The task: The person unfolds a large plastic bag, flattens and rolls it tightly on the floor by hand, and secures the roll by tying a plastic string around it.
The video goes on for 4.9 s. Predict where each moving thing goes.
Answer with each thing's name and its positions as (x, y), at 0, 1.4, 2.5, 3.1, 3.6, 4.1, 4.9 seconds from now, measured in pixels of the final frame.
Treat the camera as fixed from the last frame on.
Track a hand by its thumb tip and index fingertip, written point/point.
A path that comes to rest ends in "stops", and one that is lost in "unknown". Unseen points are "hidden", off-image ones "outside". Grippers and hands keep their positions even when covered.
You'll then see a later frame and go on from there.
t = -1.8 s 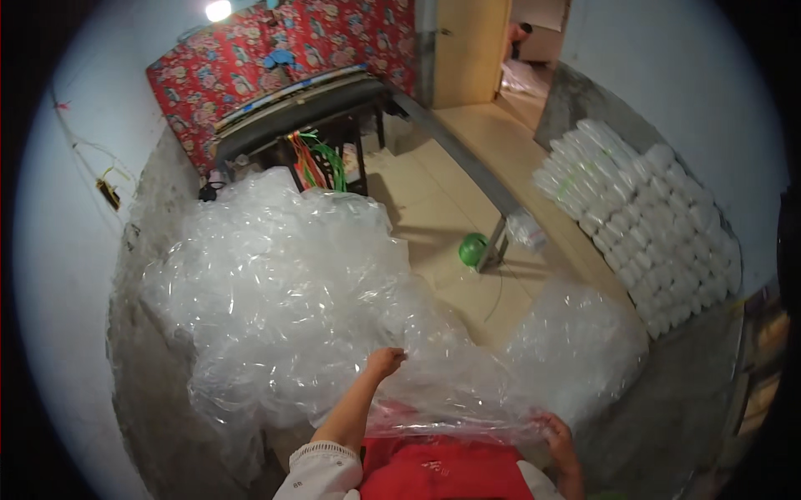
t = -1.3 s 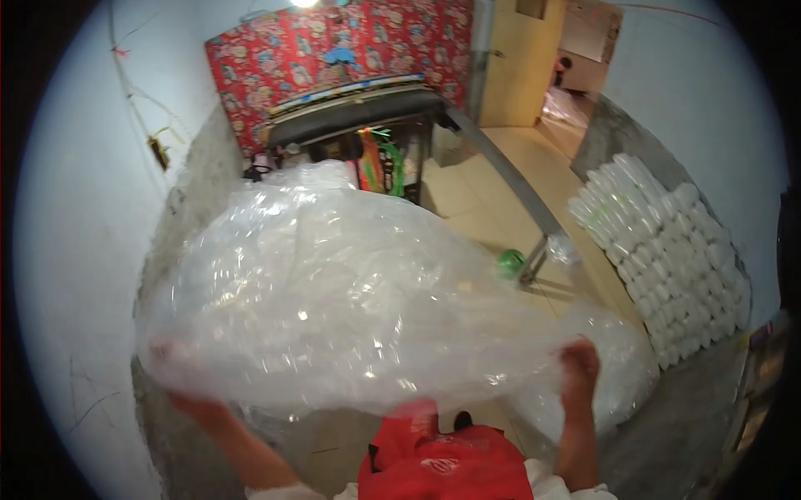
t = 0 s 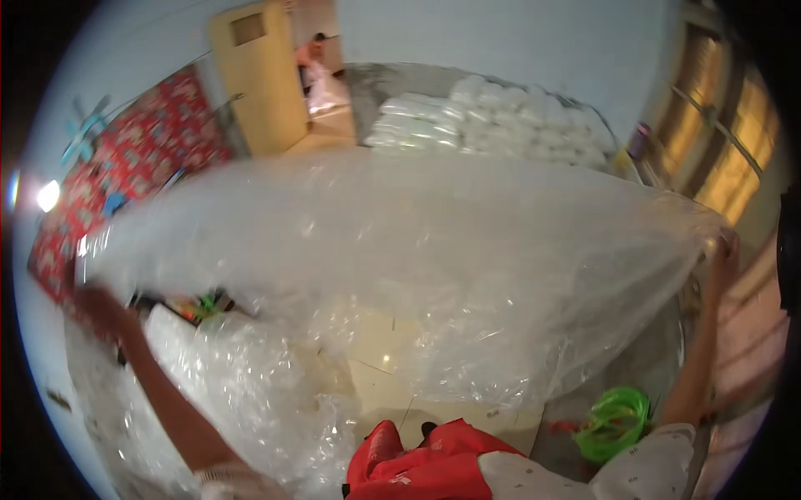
large clear plastic bag: (400, 237) (455, 373) (467, 372) (420, 345) (416, 366) (499, 374) (456, 349)
left hand: (130, 281)/(124, 271) (249, 456)/(247, 449) (356, 341)/(364, 317) (257, 288)/(264, 275) (303, 382)/(309, 375) (337, 275)/(344, 265) (520, 225)/(535, 211)
right hand: (715, 238)/(717, 230) (657, 303)/(654, 298) (679, 393)/(677, 394) unknown

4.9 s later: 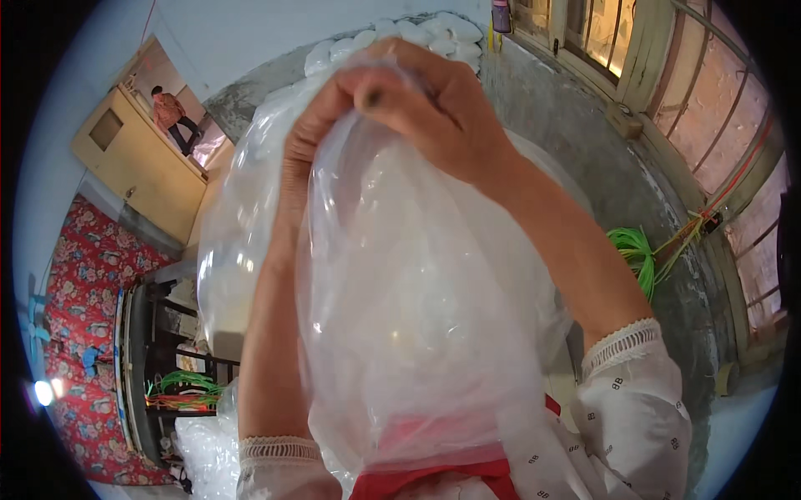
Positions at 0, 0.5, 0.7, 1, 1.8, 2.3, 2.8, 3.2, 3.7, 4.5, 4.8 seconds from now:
large clear plastic bag: (419, 287) (453, 228) (434, 254) (416, 280) (443, 205) (446, 249) (431, 264) stops
large clear plastic bag: hidden hidden hidden hidden (417, 418) (417, 418) (417, 418) (411, 444) (379, 403) (381, 235) (490, 224)
left hand: (350, 119)/(368, 99) (334, 394)/(334, 394) (334, 409)/(323, 397) (291, 288)/(289, 280) (411, 293)/(408, 289) (453, 316)/(440, 309) (403, 427)/(391, 427) (433, 409)/(430, 407) (414, 474)/(407, 474) (448, 377)/(439, 357) (389, 380)/(388, 372)
right hand: (380, 84)/(377, 83) (508, 95)/(523, 85) (550, 169)/(561, 169) (537, 290)/(526, 287) (519, 225)/(517, 216) (532, 247)/(526, 238) (491, 303)/(482, 299) (419, 414)/(434, 416) (351, 283)/(346, 290) outside unknown

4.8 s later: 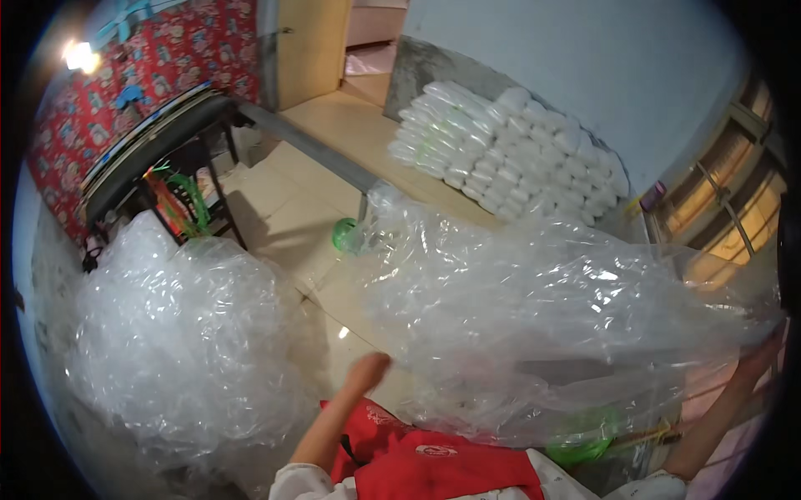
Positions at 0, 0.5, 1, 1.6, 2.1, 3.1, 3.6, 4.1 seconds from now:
large clear plastic bag: (563, 319) (539, 441) (489, 326) (452, 316) (537, 307) (440, 351) (461, 390) (536, 404)
left hand: (385, 366)/(388, 360) (506, 364)/(536, 348) (226, 246)/(215, 236) (335, 428)/(322, 409) (317, 326)/(321, 316) (392, 393)/(390, 380) (444, 411)/(460, 373) (360, 303)/(365, 299)
right hand: (775, 324)/(772, 307) (704, 456)/(702, 448) (674, 333)/(664, 323) unknown

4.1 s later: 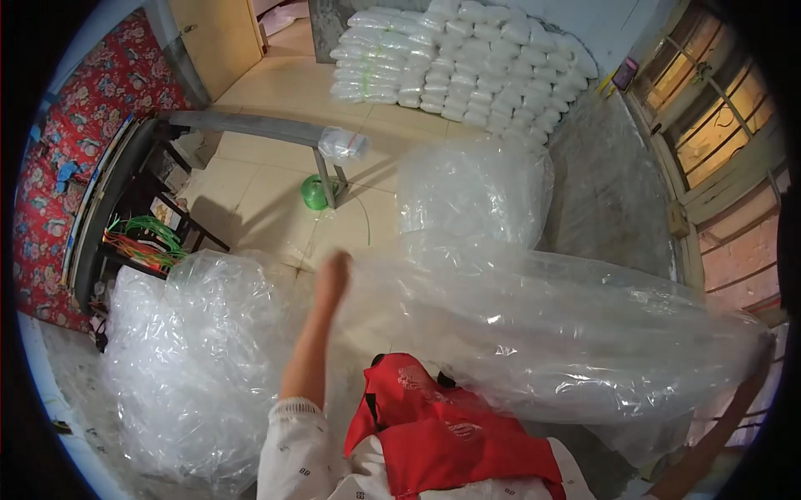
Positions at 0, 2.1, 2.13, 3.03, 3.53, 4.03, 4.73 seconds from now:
large clear plastic bag: (551, 337) (619, 340) (630, 336) (572, 265) (574, 112) (498, 202) (440, 237)
left hand: (341, 266)/(345, 260) (736, 232)/(739, 204) (766, 256)/(769, 228) (358, 211)/(361, 189) (435, 67)/(413, 49) (430, 265)/(428, 258) (449, 293)/(439, 281)
right hand: (767, 354)/(771, 339) (779, 306)/(772, 254) unknown

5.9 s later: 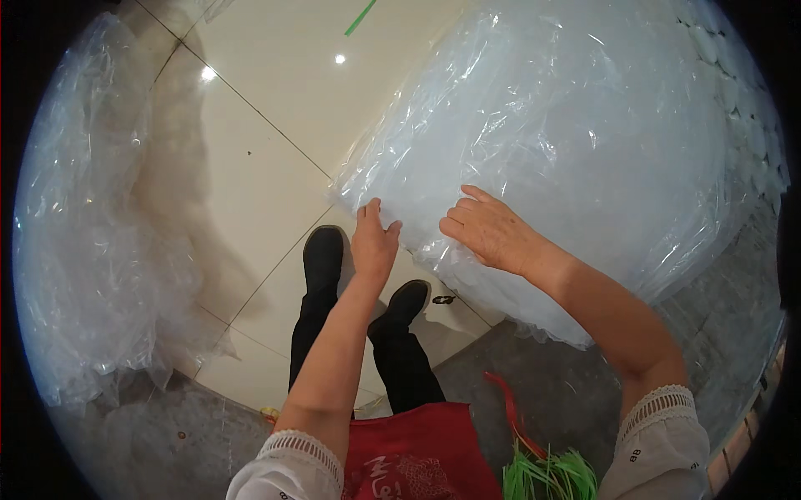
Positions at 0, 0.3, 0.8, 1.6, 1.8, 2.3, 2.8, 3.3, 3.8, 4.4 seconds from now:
large clear plastic bag: (551, 169) (551, 169) (551, 169) (551, 169) (551, 169) (551, 169) (528, 173) (524, 193) (514, 214) (514, 214)
left hand: (394, 219)/(384, 205) (390, 227)/(390, 215) (368, 216)/(359, 207) (412, 246)/(412, 236) (402, 227)/(403, 218) (367, 202)/(362, 190) (352, 195)/(348, 185) (326, 177)/(320, 173) (325, 132)/(325, 105) (477, 112)/(488, 87)
right hand: (468, 235)/(454, 233) (473, 239)/(439, 222) (455, 222)/(452, 224) (455, 223)/(434, 219) (459, 220)/(449, 224) (448, 217)/(434, 218) (432, 214)/(425, 219) (405, 183)/(389, 182) (549, 271)/(572, 244) (514, 198)/(538, 192)

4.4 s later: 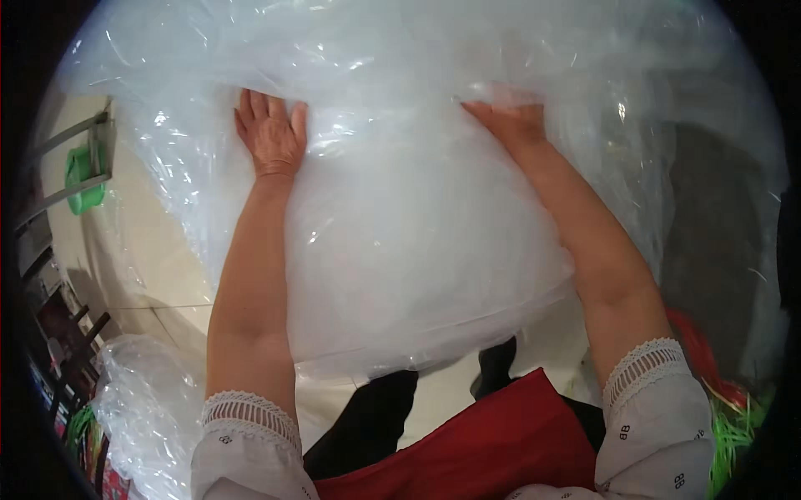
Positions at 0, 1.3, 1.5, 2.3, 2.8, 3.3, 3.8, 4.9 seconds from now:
stack of flattened clear plastic bags: (407, 181) (407, 181) (407, 181) outside outside outside outside outside
left hand: (299, 104)/(270, 80) (290, 284)/(263, 268) (293, 290)/(273, 270) outside outside outside outside (419, 40)/(424, 2)

